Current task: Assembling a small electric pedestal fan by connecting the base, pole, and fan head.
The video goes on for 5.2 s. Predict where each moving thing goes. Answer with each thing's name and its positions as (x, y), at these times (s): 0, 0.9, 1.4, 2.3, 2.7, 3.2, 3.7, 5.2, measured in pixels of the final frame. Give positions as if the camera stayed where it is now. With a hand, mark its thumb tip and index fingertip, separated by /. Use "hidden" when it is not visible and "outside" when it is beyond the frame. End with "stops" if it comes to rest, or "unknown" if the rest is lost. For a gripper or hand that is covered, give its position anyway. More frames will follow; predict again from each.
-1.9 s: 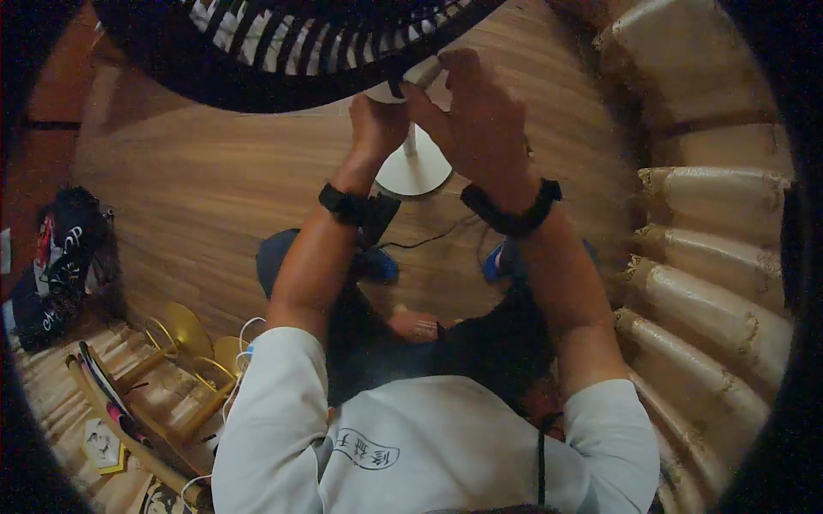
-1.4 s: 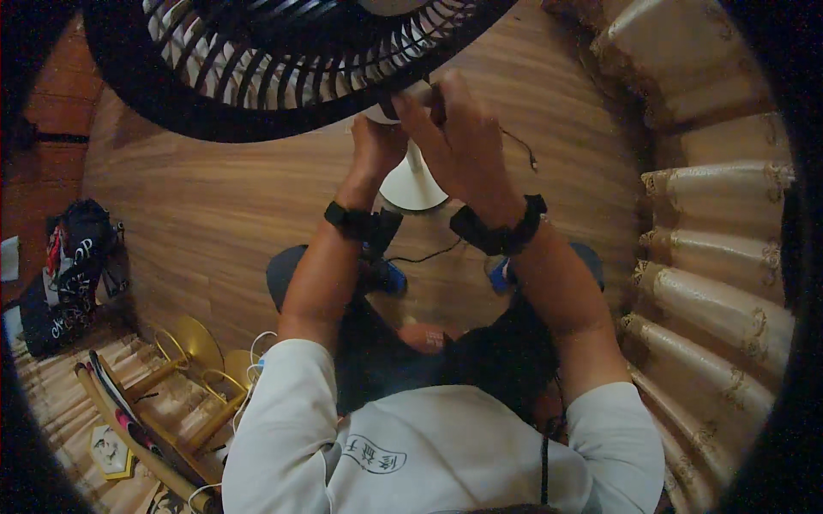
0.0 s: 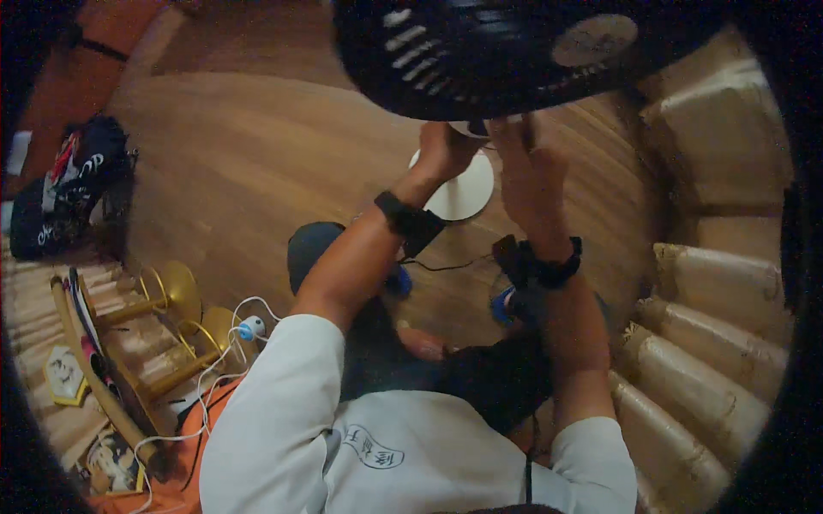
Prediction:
left hand: (494, 132)/(479, 109) (477, 130)/(470, 109) (475, 132)/(467, 112) (484, 139)/(476, 117) (492, 131)/(477, 101) (487, 137)/(479, 115) (477, 132)/(469, 113) (474, 137)/(470, 119)
right hand: (494, 125)/(509, 132) (486, 121)/(510, 132) (485, 133)/(522, 123) (488, 139)/(516, 124) (491, 129)/(513, 121) (479, 135)/(509, 128) (479, 130)/(515, 120) (478, 134)/(523, 113)

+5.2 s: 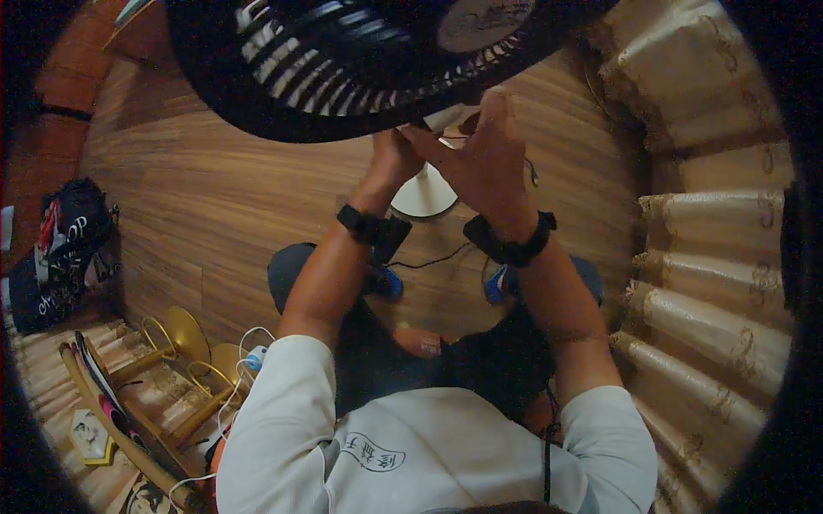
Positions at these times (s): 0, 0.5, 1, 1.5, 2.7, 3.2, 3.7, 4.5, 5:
white pedestal fan with black grille: (418, 90) (528, 100) (506, 96) (504, 98) (515, 132) (437, 89) (416, 82) (396, 78) (386, 86)
left hand: (429, 131)/(423, 114) (471, 159)/(468, 128) (384, 95)/(374, 51) (252, 80)/(262, 66) (477, 179)/(463, 126) (435, 128)/(431, 98) (442, 129)/(440, 110) (427, 120)/(425, 102) (408, 113)/(411, 100)
right hand: (421, 129)/(462, 98) (472, 147)/(481, 102) (471, 148)/(486, 100) (472, 150)/(488, 100) (457, 156)/(476, 97) (450, 136)/(478, 82) (459, 118)/(478, 78) (442, 113)/(468, 80) (433, 115)/(465, 91)

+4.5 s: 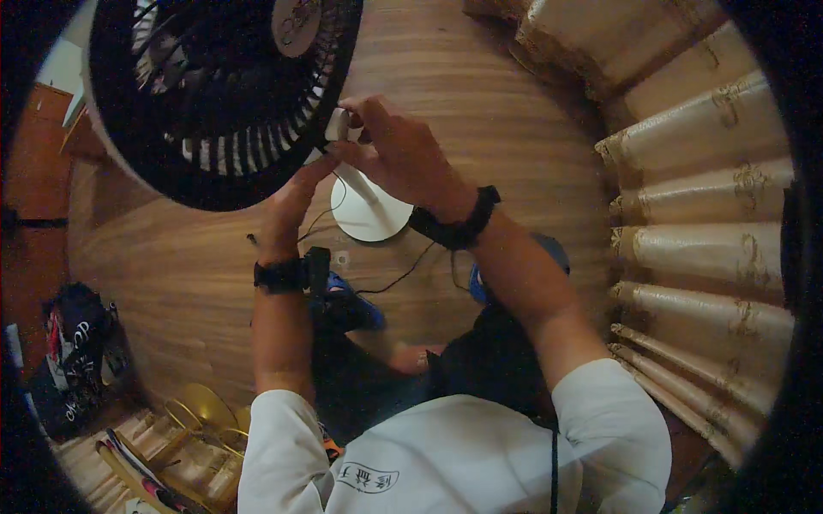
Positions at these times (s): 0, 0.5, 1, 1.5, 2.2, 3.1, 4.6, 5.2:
white pedestal fan with black grille: (289, 128) (286, 138) (294, 144) (295, 146) (300, 145) stops
left hand: (334, 154)/(329, 138) (317, 153)/(321, 139) (336, 160)/(329, 143) (346, 159)/(337, 138) (352, 159)/(344, 136) stops
right hand: (336, 146)/(349, 106) (327, 152)/(351, 116) (335, 155)/(358, 124) (335, 148)/(358, 119) (338, 149)/(359, 110) (341, 151)/(355, 113) (337, 146)/(361, 120) (339, 142)/(361, 128)

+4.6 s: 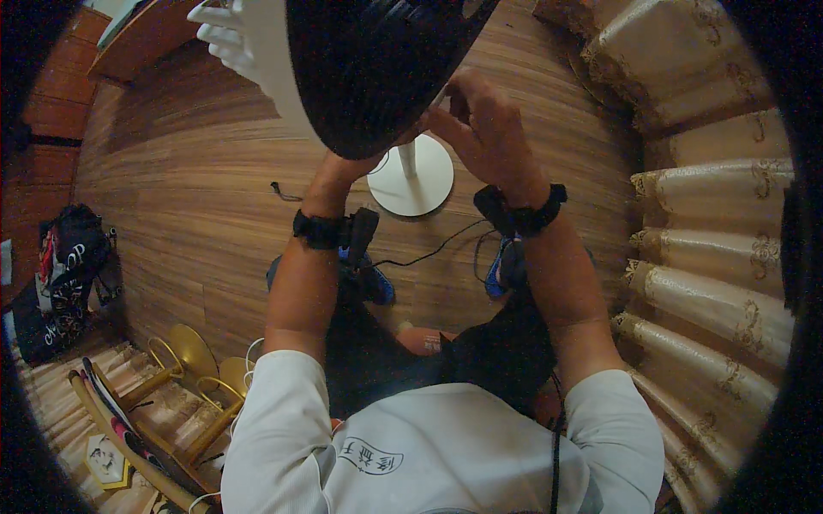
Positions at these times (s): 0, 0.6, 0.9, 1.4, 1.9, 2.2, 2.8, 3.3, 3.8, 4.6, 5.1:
right hand: (420, 110)/(445, 91) (423, 107)/(444, 99) (421, 108)/(444, 102) (419, 112)/(443, 102) (418, 113)/(447, 96) (421, 110)/(444, 100) (424, 108)/(435, 105) (425, 110)/(445, 104) (424, 109)/(438, 108) (427, 109)/(448, 103) (424, 99)/(432, 112)

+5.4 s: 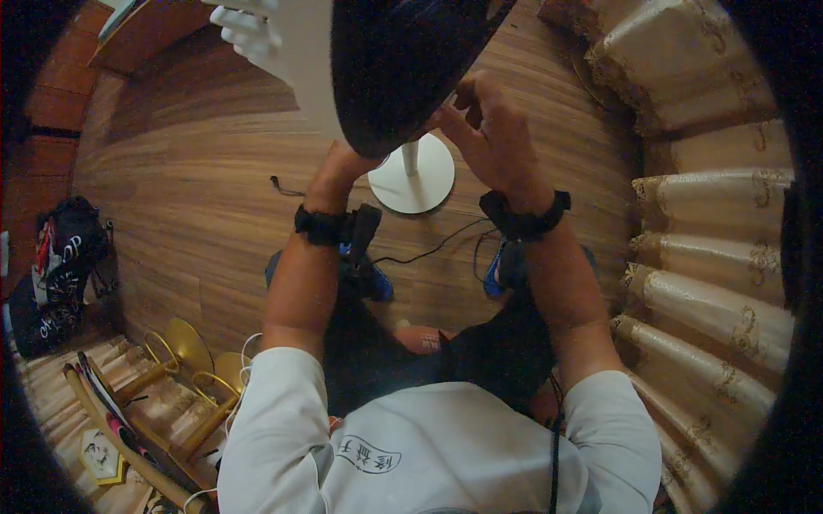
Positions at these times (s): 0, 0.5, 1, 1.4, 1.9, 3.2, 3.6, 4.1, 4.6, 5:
white pedestal fan with black grille: (392, 100) (385, 99) (388, 99) (395, 99) (391, 98) (385, 98) (374, 96) (377, 102) (378, 101) (402, 97)
left hand: (430, 129)/(435, 101) (421, 123)/(428, 103) (427, 126)/(430, 104) (433, 123)/(435, 93) (422, 128)/(432, 103) (425, 121)/(424, 100) (426, 125)/(423, 99) (421, 130)/(420, 95) (423, 127)/(423, 97) (423, 117)/(414, 81)
right hand: (429, 111)/(456, 95) (432, 99)/(448, 100) (446, 86)/(438, 108) (434, 109)/(458, 95) (437, 94)/(449, 100) (436, 107)/(461, 88) (436, 105)/(442, 95) (433, 109)/(461, 90) (431, 106)/(448, 96) (436, 108)/(461, 92)

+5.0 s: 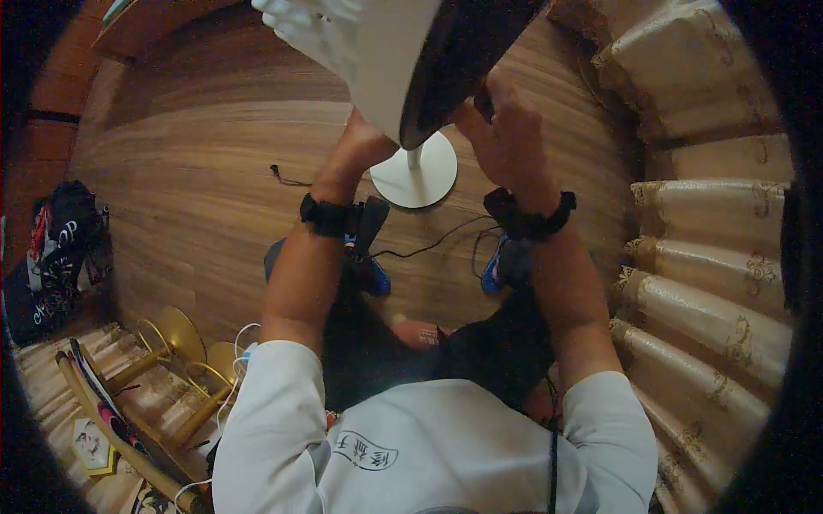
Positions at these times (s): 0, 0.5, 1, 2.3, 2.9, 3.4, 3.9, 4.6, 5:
white pedestal fan with black grille: (411, 90) (413, 87) (435, 80) (264, 38) (220, 63) (137, 183) (101, 307) (153, 336) (153, 330)
left hand: (432, 112)/(423, 74) (423, 102)/(428, 74) (447, 118)/(441, 87) (324, 65)/(246, 63) (257, 62)/(203, 90) (167, 155)/(132, 166) (111, 288)/(94, 307) (125, 331)/(119, 336) (121, 338)/(117, 342)
right hand: (446, 102)/(472, 88) (452, 96)/(456, 102) (463, 94)/(464, 86) (394, 126)/(399, 112) (286, 130)/(283, 108) (216, 187)/(220, 154) (202, 243)/(194, 214) (198, 286)/(188, 263) (201, 282)/(193, 260)

